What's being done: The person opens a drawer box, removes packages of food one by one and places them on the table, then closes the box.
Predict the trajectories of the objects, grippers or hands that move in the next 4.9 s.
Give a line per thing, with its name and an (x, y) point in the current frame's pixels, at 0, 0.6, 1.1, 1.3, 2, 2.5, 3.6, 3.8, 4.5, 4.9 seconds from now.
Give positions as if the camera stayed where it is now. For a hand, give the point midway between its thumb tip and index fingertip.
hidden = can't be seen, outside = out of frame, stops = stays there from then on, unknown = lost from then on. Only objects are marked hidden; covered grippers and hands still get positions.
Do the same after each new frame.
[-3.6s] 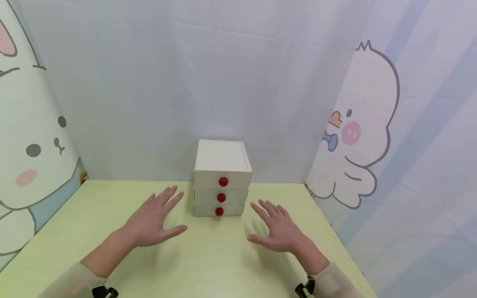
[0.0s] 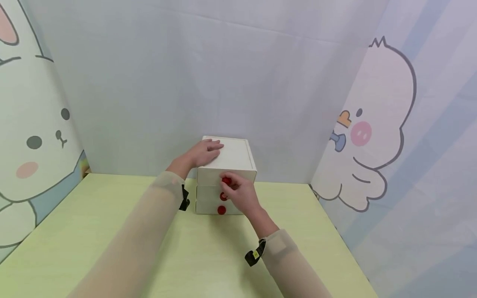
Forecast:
white drawer with red knob: (225, 176) (225, 177) (225, 177) (225, 177) (225, 179) (225, 181) (225, 183) (225, 184) stops
right hand: (219, 182) (219, 184) (219, 184) (219, 184) (219, 187) (220, 188) (220, 192) (220, 192) (220, 196) (220, 197)

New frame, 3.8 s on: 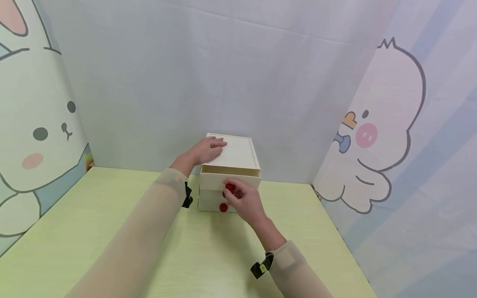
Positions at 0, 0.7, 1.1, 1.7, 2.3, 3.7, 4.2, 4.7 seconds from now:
white drawer with red knob: (229, 181) (228, 184) (229, 185) (229, 187) (229, 189) (229, 192) stops
right hand: (223, 190) (223, 193) (223, 194) (223, 197) (223, 199) (223, 205) (224, 207) (223, 209)

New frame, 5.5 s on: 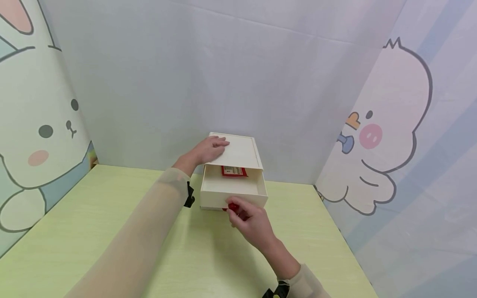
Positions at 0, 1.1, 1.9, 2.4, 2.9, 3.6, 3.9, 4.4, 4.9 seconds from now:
white drawer with red knob: (233, 197) (234, 202) (234, 206) (234, 209) (235, 213) (235, 217) stops
right hand: (226, 211) (227, 218) (228, 222) (229, 226) (229, 231) (230, 236) stops

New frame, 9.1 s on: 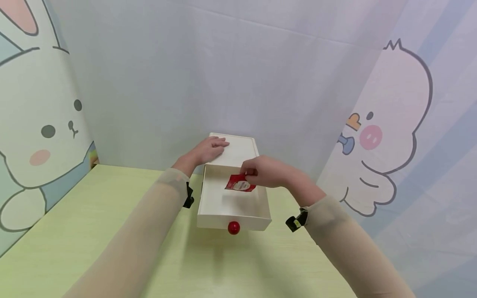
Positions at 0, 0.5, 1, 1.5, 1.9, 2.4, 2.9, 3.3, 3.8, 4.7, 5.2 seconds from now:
red food packet: (241, 183) (252, 169) (270, 154) (286, 159) (290, 172) (283, 186) (277, 201) (272, 208) (271, 207) (269, 192) (269, 189)
right hand: (245, 181) (259, 166) (278, 151) (294, 156) (296, 170) (288, 185) (279, 201) (274, 214) (267, 215) (261, 206) (259, 203)

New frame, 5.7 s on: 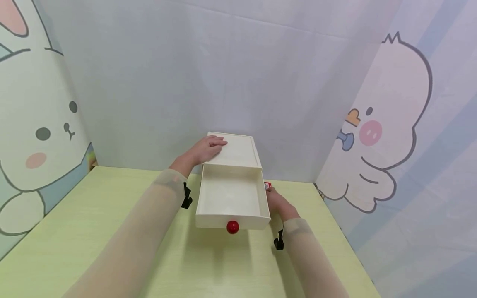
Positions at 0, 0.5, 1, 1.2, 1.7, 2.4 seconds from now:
right hand: (259, 205) (262, 204) (268, 192) (273, 189) (281, 183) unknown

